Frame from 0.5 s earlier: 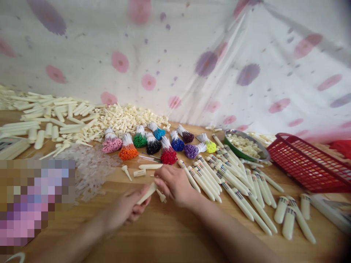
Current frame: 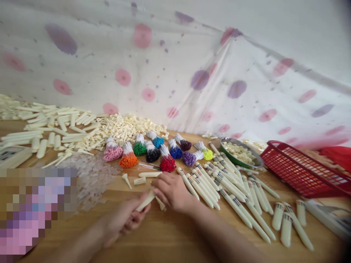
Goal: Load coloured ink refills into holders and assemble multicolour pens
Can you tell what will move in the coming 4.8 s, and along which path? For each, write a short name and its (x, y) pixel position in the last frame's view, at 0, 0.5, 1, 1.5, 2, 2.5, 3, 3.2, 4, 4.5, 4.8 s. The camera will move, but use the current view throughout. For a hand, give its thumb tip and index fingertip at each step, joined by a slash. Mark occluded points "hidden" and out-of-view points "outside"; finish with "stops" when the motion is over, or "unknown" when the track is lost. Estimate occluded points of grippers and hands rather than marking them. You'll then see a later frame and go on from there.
cream slotted pen barrel: (145, 202) (148, 202) (148, 207) (149, 204) (148, 207) (147, 203) (128, 182) (124, 178) (122, 173) (112, 161) (130, 178)
pink-tipped ink refill: hidden hidden hidden hidden hidden hidden hidden hidden hidden (125, 159) (163, 165)
left hand: (151, 193)/(145, 213) (153, 193)/(145, 215) (154, 195)/(146, 215) (154, 195)/(148, 213) (153, 193)/(146, 216) (143, 196)/(143, 211) (135, 182)/(135, 186) (128, 175)/(126, 187) (124, 171)/(125, 182) (115, 159)/(119, 158) (130, 181)/(130, 175)
right hand: (150, 188)/(154, 191) (153, 188)/(157, 190) (151, 194)/(156, 194) (152, 191)/(157, 194) (152, 189)/(157, 199) (151, 186)/(157, 198) (124, 163)/(130, 165) (115, 144)/(121, 145) (118, 153)/(121, 147) (134, 160)/(136, 162) (181, 163)/(180, 168)

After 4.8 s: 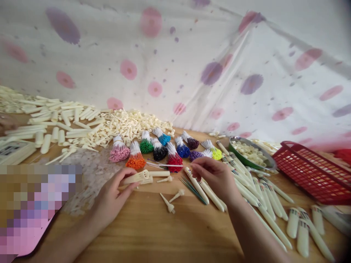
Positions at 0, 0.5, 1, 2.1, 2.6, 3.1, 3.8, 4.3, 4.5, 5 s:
cream slotted pen barrel: (135, 178) (143, 186) (143, 188) (153, 198) (150, 195) (147, 193) (153, 199) stops
pink-tipped ink refill: (171, 166) (168, 184) (168, 184) (170, 191) (164, 189) (162, 189) (165, 191) stops
left hand: (136, 181)/(136, 175) (142, 190)/(142, 183) (142, 193)/(145, 185) (148, 202)/(155, 192) (146, 201)/(151, 189) (145, 197)/(149, 189) (156, 204)/(157, 200) (157, 206)/(157, 201) stops
right hand: (192, 164)/(190, 169) (180, 182)/(180, 187) (182, 183)/(180, 186) (177, 188)/(175, 190) (170, 186)/(166, 189) (169, 186)/(165, 191) (168, 187)/(172, 195) (167, 186)/(171, 196) (167, 186)/(170, 198) (166, 192)/(168, 201)

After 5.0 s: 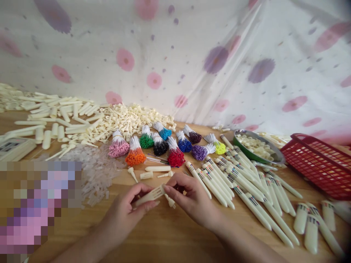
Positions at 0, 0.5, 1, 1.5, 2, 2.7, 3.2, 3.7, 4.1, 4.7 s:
cream slotted pen barrel: (150, 196) (152, 196) (154, 199) (156, 205) (157, 213) (139, 178) (146, 199) (148, 202) (150, 206) (151, 206)
pink-tipped ink refill: (163, 188) (163, 187) (164, 190) (166, 196) hidden hidden hidden hidden hidden hidden
teal tweezers: hidden hidden hidden hidden hidden (196, 184) (190, 170) (177, 198) (172, 198) (172, 200)
cream pen plunger: (179, 193) (179, 193) (179, 193) (179, 193) (179, 193) (179, 193) (179, 193) (181, 198) (183, 203) (186, 210)
left hand: (154, 201)/(154, 196) (156, 201)/(156, 196) (160, 204)/(158, 200) (161, 212)/(157, 209) (163, 217)/(158, 215) (140, 183)/(140, 177) (146, 204)/(149, 196) (149, 203)/(156, 204) (148, 206)/(157, 210) (150, 206)/(154, 215)
right hand: (165, 188)/(168, 197) (166, 185)/(163, 193) (166, 190)/(167, 197) (173, 198)/(167, 202) (178, 203)/(168, 208) (186, 163)/(192, 170) (193, 175)/(191, 174) (185, 199)/(180, 194) (183, 199)/(176, 198) (182, 200)/(178, 201)

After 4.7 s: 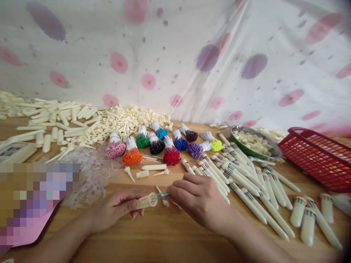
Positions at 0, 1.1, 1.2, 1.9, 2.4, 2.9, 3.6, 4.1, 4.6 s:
cream slotted pen barrel: (144, 202) (146, 198) (146, 198) (125, 180) (116, 179) (121, 170) (123, 171) (135, 178) (140, 183)
orange-tipped ink refill: hidden hidden hidden hidden hidden hidden (134, 157) (168, 175) (167, 179)
teal tweezers: (163, 196) (164, 197) (163, 197) (174, 181) hidden hidden (173, 173) stops
left hand: (143, 202)/(148, 211) (144, 201)/(152, 191) (144, 201)/(152, 191) (135, 178)/(130, 177) (121, 167)/(119, 166) (125, 157)/(123, 159) (127, 159)/(126, 160) (134, 181)/(136, 176) (136, 186)/(142, 179)
right hand: (173, 195)/(170, 197) (171, 196)/(170, 202) (171, 197)/(170, 202) (179, 183)/(181, 183) (141, 154)/(146, 158) (130, 153)/(134, 157) (141, 166)/(143, 168) (183, 175)/(192, 179) (177, 178)/(182, 182)

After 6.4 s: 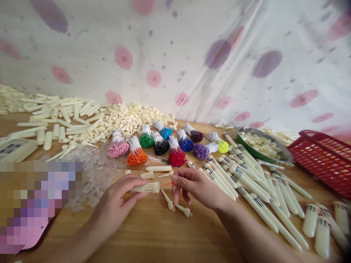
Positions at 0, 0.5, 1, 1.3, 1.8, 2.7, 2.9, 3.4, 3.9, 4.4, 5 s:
cream slotted pen barrel: (145, 188) (145, 190) (145, 192) (145, 193) (148, 192) (149, 200) (150, 201) (149, 193) (147, 197) (147, 198) (140, 186)
orange-tipped ink refill: (166, 184) (160, 187) (160, 192) (160, 192) (160, 192) (151, 204) (154, 208) hidden hidden hidden hidden
left hand: (142, 190)/(148, 183) (143, 192)/(149, 185) (144, 195)/(148, 187) (144, 196)/(149, 188) (142, 193)/(150, 187) (151, 200)/(148, 195) (151, 200)/(149, 196) (145, 193)/(149, 192) (151, 201)/(150, 196) (151, 203)/(151, 198) (142, 191)/(142, 185)
right hand: (171, 177)/(176, 189) (161, 186)/(162, 193) (166, 197)/(156, 199) (165, 196)/(156, 197) (165, 194)/(159, 201) (171, 204)/(160, 204) (170, 207)/(157, 208) (163, 197)/(157, 203) (164, 198)/(161, 203) (163, 201)/(159, 200) (182, 175)/(184, 179)

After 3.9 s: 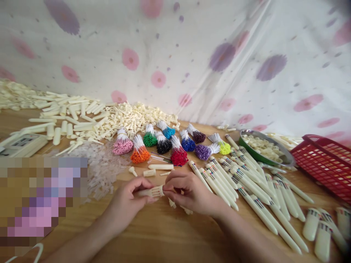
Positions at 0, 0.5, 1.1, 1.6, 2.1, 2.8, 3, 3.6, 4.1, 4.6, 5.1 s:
cream slotted pen barrel: (150, 192) (150, 193) (143, 182) (144, 181) (143, 186) (145, 186) (146, 188) (147, 190) (146, 186) (136, 172) (135, 185)
teal tweezers: (183, 175) (183, 175) (183, 175) (177, 170) (159, 182) (159, 183) (160, 184) (161, 186) (161, 186) (187, 182) hidden
left hand: (153, 197)/(153, 191) (154, 198)/(153, 193) (145, 186)/(145, 181) (138, 184)/(147, 177) (138, 189)/(149, 181) (140, 190)/(150, 180) (140, 191)/(150, 181) (142, 192)/(150, 183) (142, 187)/(148, 180) (140, 176)/(137, 173) (143, 175)/(143, 177)
right hand: (166, 193)/(163, 198) (165, 196)/(161, 195) (184, 174)/(186, 177) (184, 173)/(181, 175) (167, 183)/(163, 185) (168, 182)/(165, 187) (169, 184)/(165, 185) (170, 187)/(172, 195) (171, 190)/(166, 188) (189, 182)/(193, 186) (157, 140)/(162, 142)

